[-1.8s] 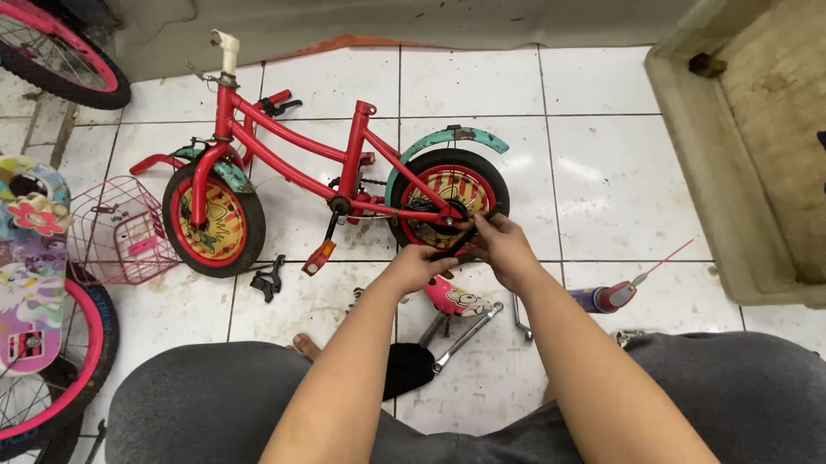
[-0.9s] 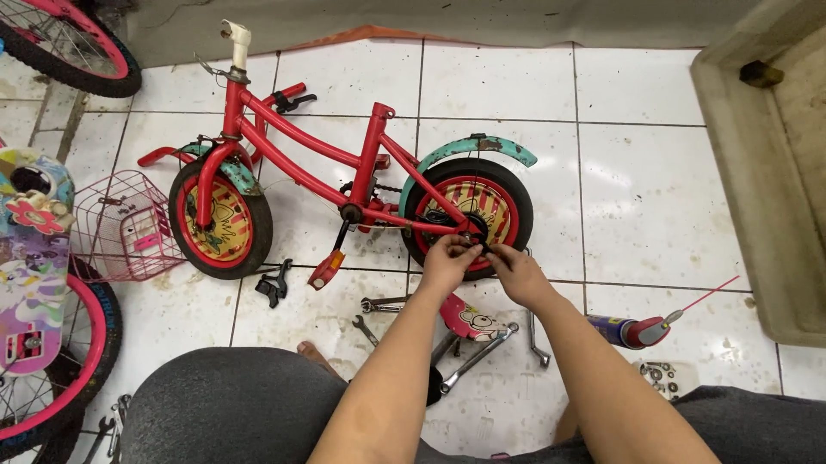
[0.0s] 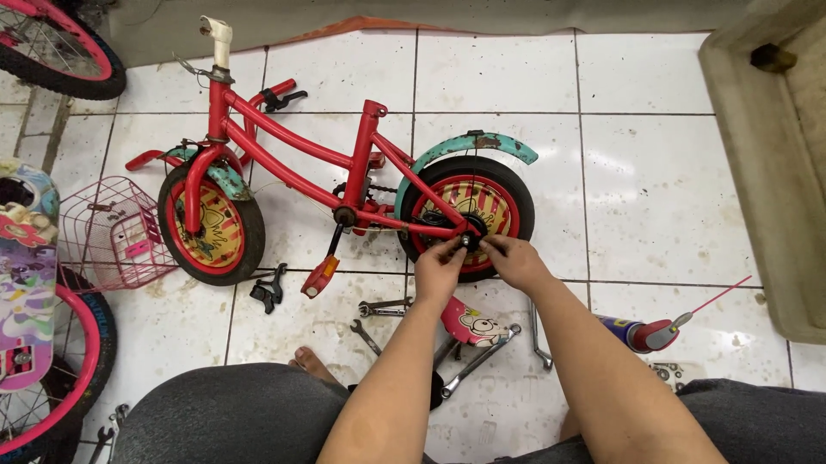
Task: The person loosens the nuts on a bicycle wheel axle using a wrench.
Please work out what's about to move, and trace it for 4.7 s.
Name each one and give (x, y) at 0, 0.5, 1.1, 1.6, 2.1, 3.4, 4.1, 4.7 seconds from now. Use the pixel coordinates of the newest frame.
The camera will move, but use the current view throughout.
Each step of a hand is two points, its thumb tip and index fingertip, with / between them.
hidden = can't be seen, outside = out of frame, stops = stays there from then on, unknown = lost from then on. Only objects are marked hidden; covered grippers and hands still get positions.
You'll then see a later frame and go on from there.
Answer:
black metal wrench-like bar: (470, 244) (471, 244) (471, 242) (469, 240) (466, 254) (431, 219) (477, 197) (449, 205)
left hand: (464, 252)/(458, 242) (464, 251)/(457, 240) (467, 252)/(460, 240) (469, 251)/(458, 238) (460, 275)/(455, 261) (424, 199)/(418, 199) (478, 187)/(474, 177) (448, 180)/(436, 185)
right hand: (484, 245)/(483, 244) (485, 249)/(480, 246) (486, 244)/(482, 245) (479, 247)/(476, 248) (469, 249)/(476, 249) (451, 216)/(431, 230) (477, 214)/(486, 181) (469, 221)/(461, 196)

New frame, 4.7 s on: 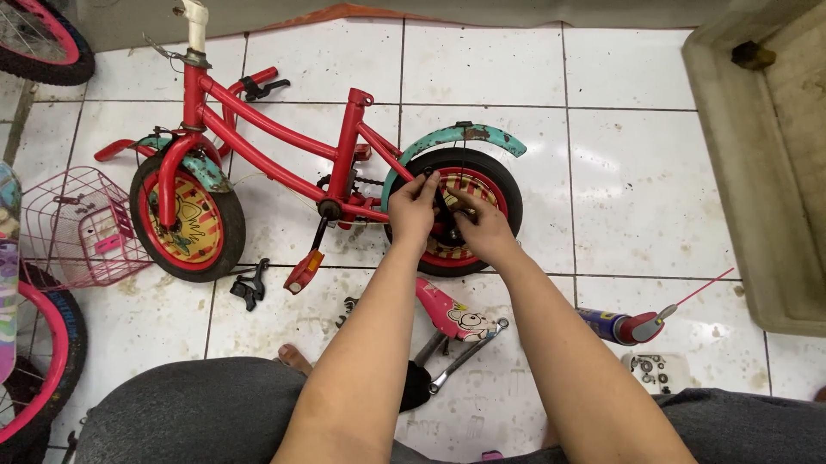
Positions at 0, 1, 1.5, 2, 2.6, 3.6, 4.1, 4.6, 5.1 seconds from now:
black metal wrench-like bar: (439, 200) (432, 205) (422, 216) (419, 232) (424, 218) (439, 249) (455, 253) (458, 239) (461, 238)
left hand: (438, 174)/(425, 179) (420, 176)/(410, 182) (402, 197)/(399, 194) (390, 221)/(391, 222) (394, 198)/(396, 192) (420, 270)/(415, 270) (457, 295)/(450, 287) (445, 243)/(446, 225) (454, 244)/(455, 223)
right hand: (459, 216)/(450, 191) (464, 231)/(457, 225) (463, 232)/(455, 225) (463, 232)/(457, 222) (463, 232)/(457, 221) (471, 233)/(466, 224) (452, 250)/(452, 251) (470, 245)/(466, 246) (470, 242)/(467, 244)

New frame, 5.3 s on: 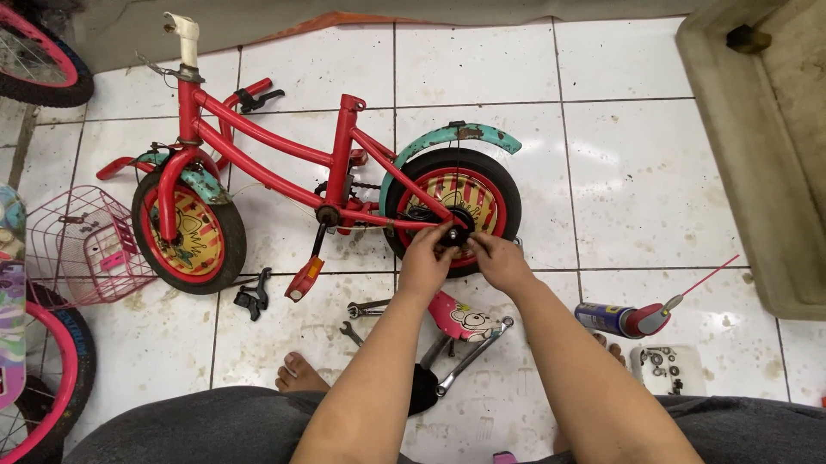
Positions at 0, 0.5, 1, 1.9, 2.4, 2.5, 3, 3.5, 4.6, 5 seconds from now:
black metal wrench-like bar: (460, 238) (470, 234) (474, 227) (480, 221) (478, 208) (480, 187) (435, 192) (410, 245) (445, 257) (453, 255)
left hand: (457, 250)/(453, 224) (459, 247)/(448, 231) (456, 245)/(459, 219) (471, 240)/(460, 227) (466, 229)/(452, 218) (466, 228)/(450, 216) (465, 241)/(457, 231) (389, 252)/(385, 244) (443, 229)/(440, 228) (445, 227)/(442, 227)
right hand: (474, 242)/(469, 241) (475, 239)/(473, 230) (475, 234)/(474, 226) (478, 234)/(485, 216) (471, 198)/(521, 166) (475, 190)/(503, 172) (436, 208)/(432, 182) (424, 249)/(410, 236) (444, 266)/(442, 265) (442, 254)/(455, 243)

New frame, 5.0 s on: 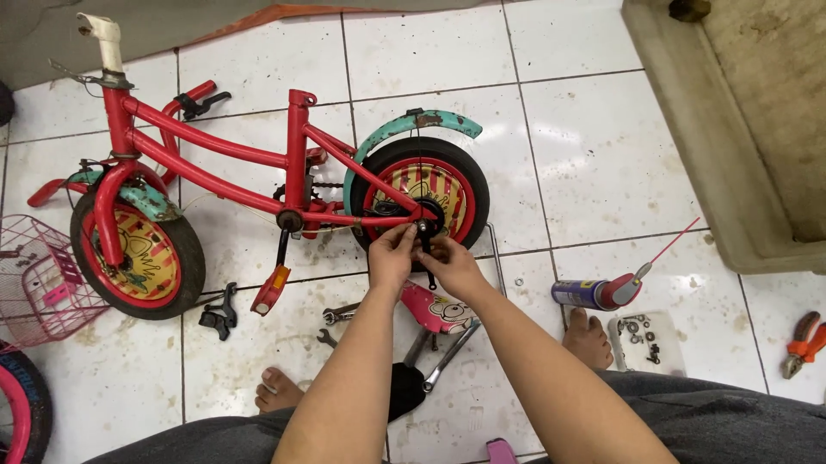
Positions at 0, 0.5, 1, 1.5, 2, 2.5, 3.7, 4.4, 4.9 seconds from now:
black metal wrench-like bar: (427, 255) (431, 254) (432, 254) (433, 253) (437, 231) (440, 226) (456, 229) (457, 221) (444, 238)
left hand: (416, 228)/(413, 228) (417, 230)/(414, 228) (417, 227)/(417, 226) (416, 231)/(416, 228) (420, 233)/(419, 231) (420, 240)/(411, 215) (424, 253)/(420, 241) (432, 260)/(426, 256) (434, 264)/(430, 239)
right hand: (416, 256)/(428, 243) (429, 249)/(431, 243) (426, 247)/(429, 245) (431, 248)/(432, 245) (446, 236)/(444, 232) (451, 230)/(450, 216) (459, 237)/(456, 228) (441, 225)/(438, 224) (423, 248)/(420, 242)

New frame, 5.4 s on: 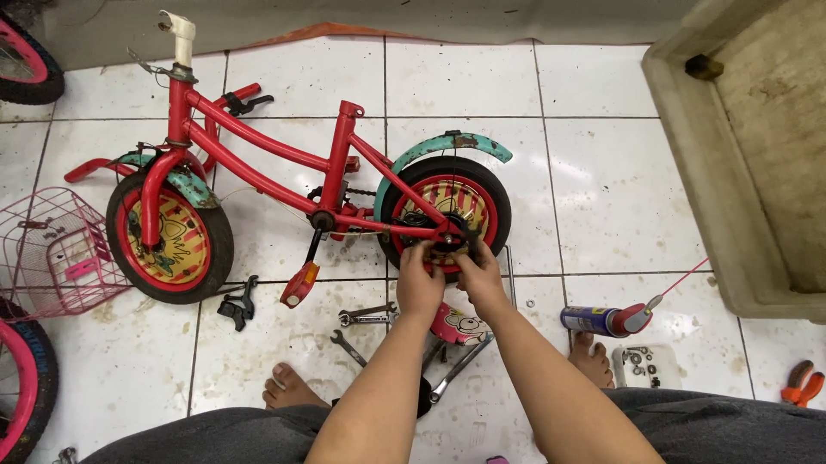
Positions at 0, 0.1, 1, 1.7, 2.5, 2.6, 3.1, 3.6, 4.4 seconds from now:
left hand: (435, 269)/(433, 243) (436, 269)/(435, 233) (439, 266)/(441, 242) (443, 269)/(443, 230) (455, 265)/(439, 235) (455, 270)/(441, 227) (457, 270)/(444, 237) (453, 274)/(449, 260) (449, 271)/(445, 237)

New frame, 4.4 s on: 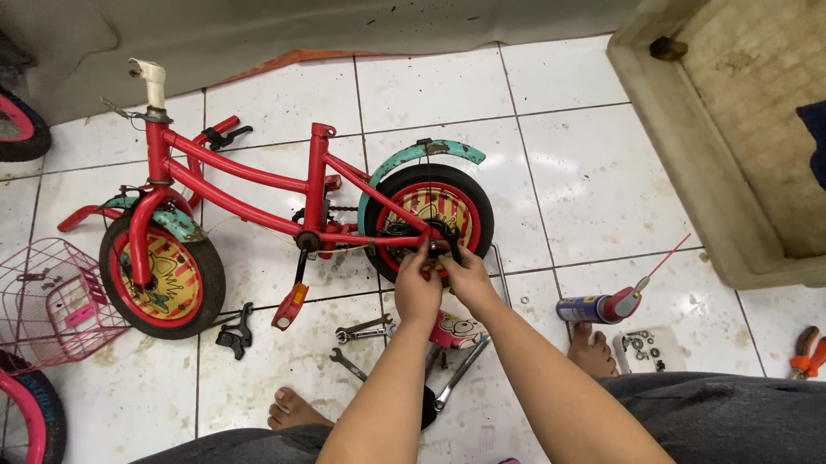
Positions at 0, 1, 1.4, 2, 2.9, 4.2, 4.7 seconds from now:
left hand: (434, 275)/(427, 242) (437, 271)/(431, 244) (434, 263)/(430, 245) (430, 258)/(428, 242) (439, 253)/(429, 233) (434, 241)/(422, 252) (435, 233)/(427, 254)

